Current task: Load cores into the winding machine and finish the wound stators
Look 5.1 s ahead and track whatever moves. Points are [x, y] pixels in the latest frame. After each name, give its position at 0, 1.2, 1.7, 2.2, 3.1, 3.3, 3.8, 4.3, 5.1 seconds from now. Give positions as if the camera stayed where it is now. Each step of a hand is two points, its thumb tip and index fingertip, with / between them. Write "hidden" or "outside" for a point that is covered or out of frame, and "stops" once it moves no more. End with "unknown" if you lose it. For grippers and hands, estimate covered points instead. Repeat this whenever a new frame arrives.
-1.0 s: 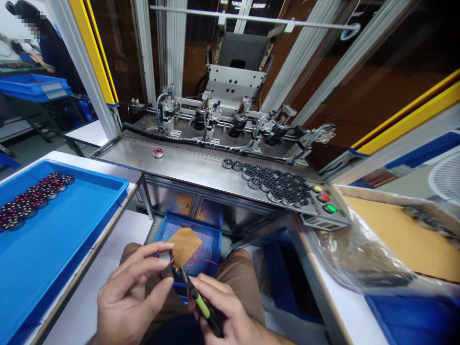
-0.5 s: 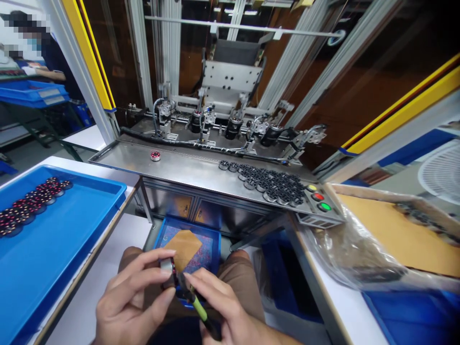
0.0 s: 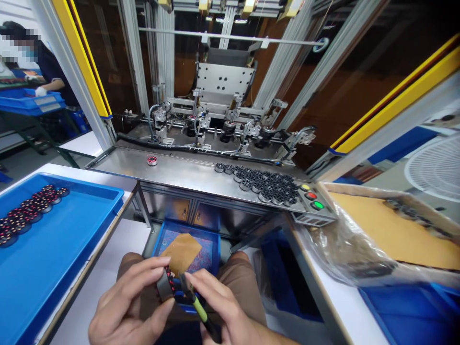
red-wound stator: [166, 284] [169, 277] [168, 275] [167, 277] [165, 274] [163, 274] [136, 278] [130, 277] [81, 311]
green and black wire cutters: [198, 306] [215, 287] [210, 298] [203, 311] [209, 291] [212, 290] [206, 299] [200, 309] [193, 210]
left hand: [162, 296]/[163, 276] [163, 283]/[170, 269] [151, 283]/[161, 277] [153, 284]/[157, 283] [156, 284]/[162, 277] [152, 276]/[164, 265] [123, 293]/[132, 246] [117, 290]/[131, 247] [69, 324]/[73, 279]
right hand: [206, 335]/[184, 278] [220, 319]/[201, 270] unknown

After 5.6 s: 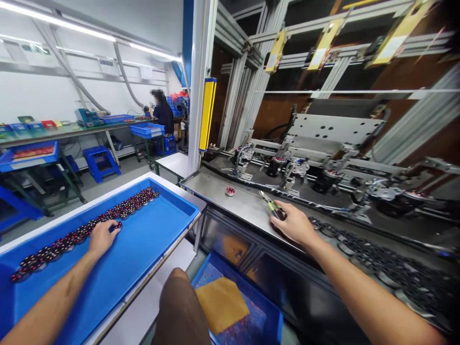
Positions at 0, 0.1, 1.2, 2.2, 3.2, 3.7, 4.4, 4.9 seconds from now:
red-wound stator: [230, 192] [230, 192] [231, 185] [295, 326] [294, 339] [287, 324] [266, 317] [277, 335]
left hand: [122, 224]/[120, 220] [122, 224]/[120, 219] [239, 191]/[233, 179] outside/[290, 281] outside/[301, 302] outside/[288, 303] [277, 336]/[273, 299] [273, 343]/[287, 321]
right hand: [272, 216]/[270, 204] [270, 214]/[268, 205] [257, 206]/[263, 207] outside outside outside [309, 340]/outside outside

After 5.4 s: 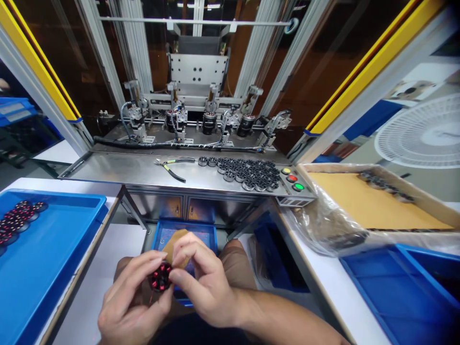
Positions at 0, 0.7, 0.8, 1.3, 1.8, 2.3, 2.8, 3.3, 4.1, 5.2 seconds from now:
red-wound stator: [160, 276] [153, 278] [153, 280] [156, 292] [157, 294] [160, 305] [164, 291] [160, 291] [162, 283] [160, 290]
left hand: [164, 282]/[162, 264] [161, 280]/[152, 263] [161, 281]/[153, 264] [164, 296]/[161, 274] [163, 292]/[158, 274] [166, 319]/[175, 275] [181, 302]/[170, 269] [172, 294]/[153, 276] [127, 303]/[153, 271] [170, 317]/[154, 286]
right hand: [173, 271]/[178, 267] [174, 273]/[178, 281] [172, 277]/[176, 281] [184, 293]/[176, 287] [177, 310]/[167, 315] outside/[157, 313] [187, 310]/[175, 308] [182, 294]/[176, 299] [182, 272]/[177, 288] [179, 278]/[180, 295]

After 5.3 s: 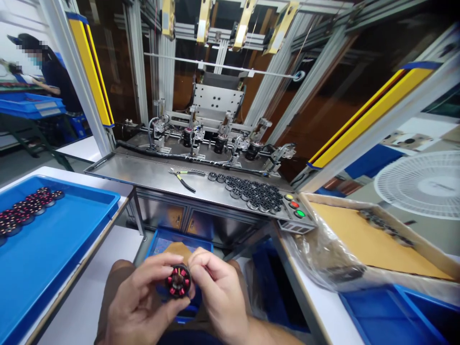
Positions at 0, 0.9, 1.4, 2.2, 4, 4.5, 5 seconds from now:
red-wound stator: [179, 281] [176, 278] [178, 286] [178, 279] hidden [165, 286] [166, 273]
left hand: [182, 298]/[172, 274] [177, 292]/[168, 266] [166, 284]/[186, 277] [183, 290]/[185, 272] unknown
right hand: [191, 264]/[192, 282] [185, 259]/[186, 279] [195, 286]/[186, 285] [192, 283]/[184, 282] unknown

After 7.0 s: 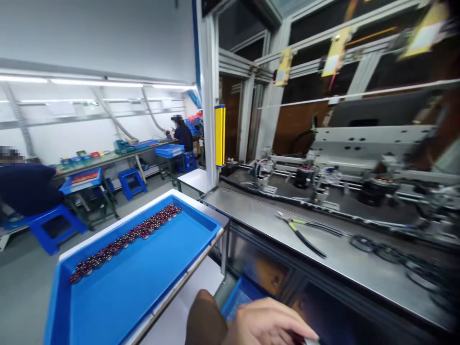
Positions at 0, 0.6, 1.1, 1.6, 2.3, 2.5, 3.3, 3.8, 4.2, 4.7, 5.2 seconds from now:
red-wound stator: hidden hidden hidden outside outside [270, 327] [268, 322] [284, 325] [290, 329] [289, 331] [297, 343]
green and black wire cutters: [298, 227] [298, 227] [298, 227] [298, 227] [298, 227] [298, 227] [317, 231] outside outside outside outside

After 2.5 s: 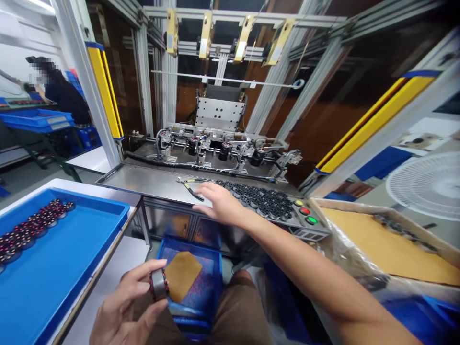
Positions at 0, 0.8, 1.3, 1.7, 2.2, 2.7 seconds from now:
red-wound stator: [160, 284] [158, 281] [172, 272] [176, 271] [176, 273] [180, 279]
green and black wire cutters: [190, 186] [196, 188] [208, 306] [207, 314] [202, 312] [205, 310]
left hand: [154, 305]/[146, 291] [153, 297]/[159, 289] [169, 287]/[172, 278] [172, 285]/[176, 276] [172, 285]/[175, 277] [175, 292]/[183, 287]
right hand: [192, 210]/[192, 200] [193, 189]/[194, 186] outside/[199, 301] [213, 344]/[199, 287] [211, 339]/[192, 288] [211, 340]/[193, 284]

